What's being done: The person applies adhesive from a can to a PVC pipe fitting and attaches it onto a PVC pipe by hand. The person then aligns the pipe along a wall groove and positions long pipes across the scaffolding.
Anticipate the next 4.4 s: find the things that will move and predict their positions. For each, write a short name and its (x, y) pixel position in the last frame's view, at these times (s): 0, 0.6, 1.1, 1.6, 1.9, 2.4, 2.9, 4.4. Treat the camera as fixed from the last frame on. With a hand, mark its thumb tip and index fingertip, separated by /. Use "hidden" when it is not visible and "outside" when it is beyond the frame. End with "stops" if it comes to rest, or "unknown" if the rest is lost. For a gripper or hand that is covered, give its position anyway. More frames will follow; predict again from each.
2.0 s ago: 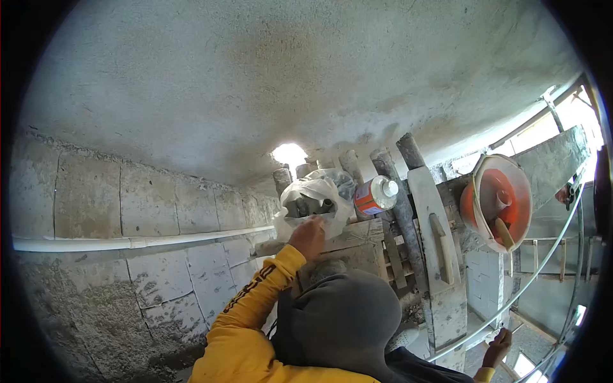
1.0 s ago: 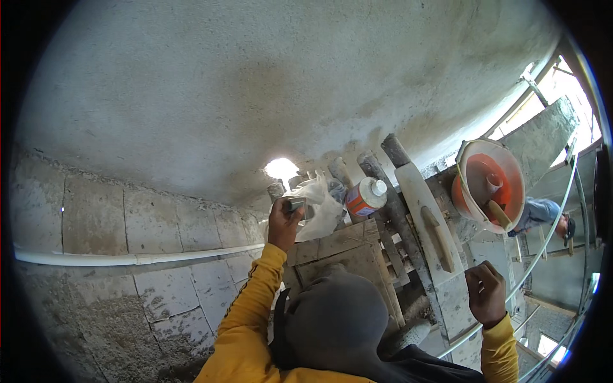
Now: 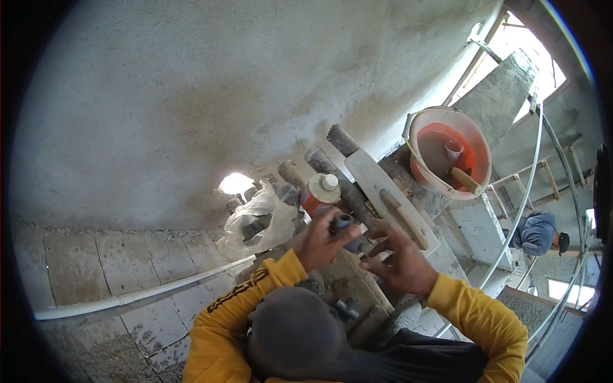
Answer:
grey PVC elbow fitting: (343, 226) (307, 210) (283, 199) hidden hidden hidden (504, 267) (431, 307)
adhesive can with orange label: (321, 193) (321, 193) (321, 193) (319, 193) (305, 189) (379, 218) (513, 276) outside
white can cap with applicator brush: (329, 182) (329, 182) (329, 182) (326, 179) (311, 175) (386, 204) (519, 281) outside
left hand: (356, 228)/(347, 224) (325, 216)/(320, 214) (294, 205)/(290, 203) (312, 199)/(309, 172) (308, 200)/(301, 168) (358, 235)/(377, 191) (487, 289)/(528, 249) (431, 312)/(436, 306)
right hand: (371, 261)/(376, 229) (367, 269)/(369, 275) (491, 298)/(484, 302) (462, 301)/(457, 308) (456, 309)/(452, 312) (467, 299)/(469, 295) (480, 295)/(524, 260) (415, 380)/outside

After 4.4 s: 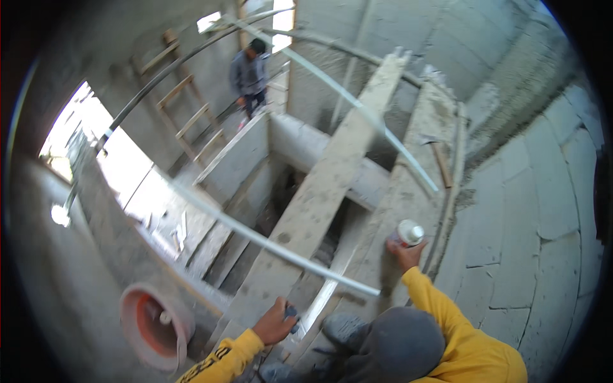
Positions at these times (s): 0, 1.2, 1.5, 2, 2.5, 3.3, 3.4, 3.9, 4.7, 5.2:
grey PVC elbow fitting: (291, 316) (304, 254) (305, 256) (299, 256) (311, 227) (305, 229) (307, 227) (314, 224) (300, 236) (299, 236)
white can cap with applicator brush: (417, 233) (416, 248) stops
left hand: (296, 317)/(290, 305) (307, 234)/(307, 238) (308, 235)/(309, 242) (297, 240)/(303, 249) (310, 231)/(310, 224) (291, 226)/(290, 222) (294, 228)/(293, 226) (274, 224)/(286, 226) (291, 226)/(300, 231) (295, 226)/(296, 232)
right hand: (392, 242)/(422, 233) (316, 255)/(311, 249) (320, 256)/(317, 250) (311, 265)/(307, 259) (322, 232)/(319, 233) (320, 236)/(312, 238) (322, 233)/(315, 236) (322, 232)/(322, 233) (310, 250)/(309, 245) (309, 251)/(305, 247)

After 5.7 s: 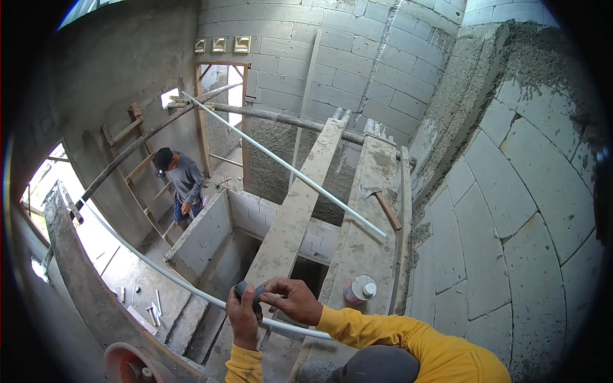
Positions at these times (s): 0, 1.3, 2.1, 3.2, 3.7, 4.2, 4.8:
grey PVC elbow fitting: (250, 292) (248, 291) (241, 296) (237, 301) (257, 307) (348, 320) (357, 319)
left hand: (248, 286)/(249, 292) (246, 285)/(248, 293) (228, 286)/(241, 291) (226, 287)/(235, 302) (247, 294)/(256, 306) (353, 317)/(343, 310) (360, 325)/(353, 312)
right hand: (264, 296)/(262, 295) (262, 296)/(259, 298) (274, 283)/(273, 285) (362, 279)/(373, 268) (368, 290)/(376, 284) (357, 298)/(371, 293) (368, 299)/(358, 294)

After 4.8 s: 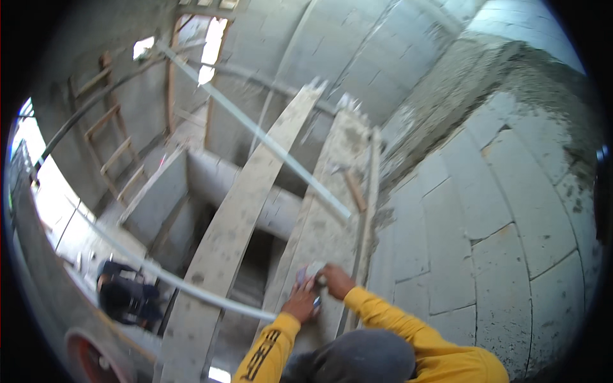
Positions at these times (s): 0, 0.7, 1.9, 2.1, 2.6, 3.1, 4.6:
grey PVC elbow fitting: (315, 302) (242, 281) (229, 287) (230, 288) (229, 293) (226, 295) (218, 300)
white can cap with applicator brush: (322, 279) (332, 274) (345, 282) (320, 283) (278, 289) (275, 294) (268, 302)
left hand: (319, 309)/(311, 294) (248, 280)/(241, 275) (230, 280)/(226, 279) (229, 278)/(227, 281) (227, 281)/(227, 287) (225, 282)/(221, 292) (217, 284)/(220, 291)
right hand: (328, 282)/(317, 275) (330, 276)/(333, 267) (353, 275)/(342, 280) (332, 275)/(319, 278) (278, 290)/(274, 282) (272, 305)/(273, 287) (269, 317)/(267, 301)

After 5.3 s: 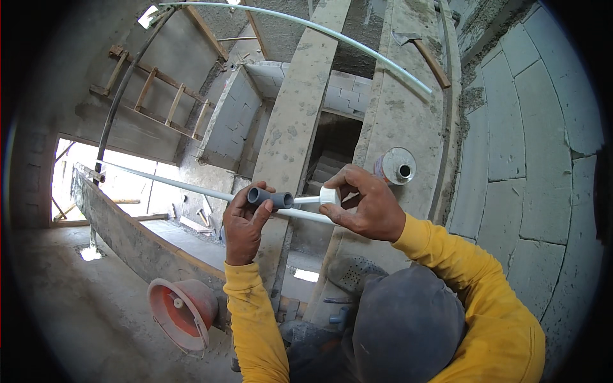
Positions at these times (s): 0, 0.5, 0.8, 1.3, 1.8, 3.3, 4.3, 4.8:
grey PVC elbow fitting: (269, 199) (258, 196) (263, 187) (265, 190) (264, 189) (267, 194) (267, 211) (258, 195)
white can cap with applicator brush: (329, 198) (407, 161) (425, 164) (412, 171) (428, 169) (315, 186) (346, 182) (423, 165)
left hand: (271, 202)/(263, 184) (264, 203)/(255, 182) (263, 195)/(251, 176) (266, 198)/(255, 181) (268, 195)/(257, 178) (270, 202)/(258, 186) (265, 213)/(270, 213) (262, 202)/(256, 184)
right hand: (326, 210)/(331, 189) (407, 172)/(409, 154) (424, 172)/(424, 155) (407, 177)/(410, 162) (425, 170)/(428, 162) (316, 200)/(313, 176) (349, 195)/(345, 171) (424, 174)/(425, 155)

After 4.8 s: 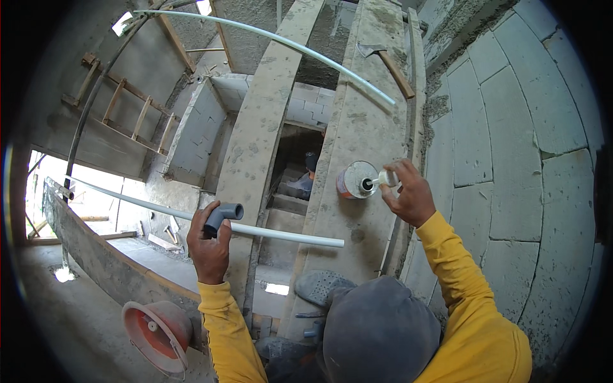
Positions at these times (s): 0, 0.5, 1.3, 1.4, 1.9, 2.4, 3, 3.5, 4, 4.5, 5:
grey PVC elbow fitting: (222, 215) (217, 213) (225, 211) (227, 211) (240, 220) (239, 227) (233, 225) (235, 232) (230, 241) (225, 234) (221, 249)
white can cap with applicator brush: (388, 177) (368, 183) (403, 179) (404, 179) (326, 191) (291, 204) (292, 209) (283, 213) (284, 219) (287, 220) (326, 201)
left hand: (226, 222)/(219, 204) (222, 222)/(210, 198) (227, 220)/(217, 197) (229, 220)/(219, 197) (243, 226)/(236, 212) (242, 233)/(237, 223) (238, 231)/(232, 216) (234, 234)/(234, 233) (220, 234)/(228, 241) (226, 236)/(224, 229) (224, 255)/(217, 239)
right hand: (389, 186)/(390, 167) (367, 192)/(370, 176) (403, 175)/(399, 174) (406, 175)/(401, 176) (332, 192)/(324, 180) (295, 217)/(288, 191) (292, 222)/(288, 200) (291, 229)/(278, 207) (290, 237)/(279, 213) (291, 232)/(287, 209) (331, 203)/(325, 191)

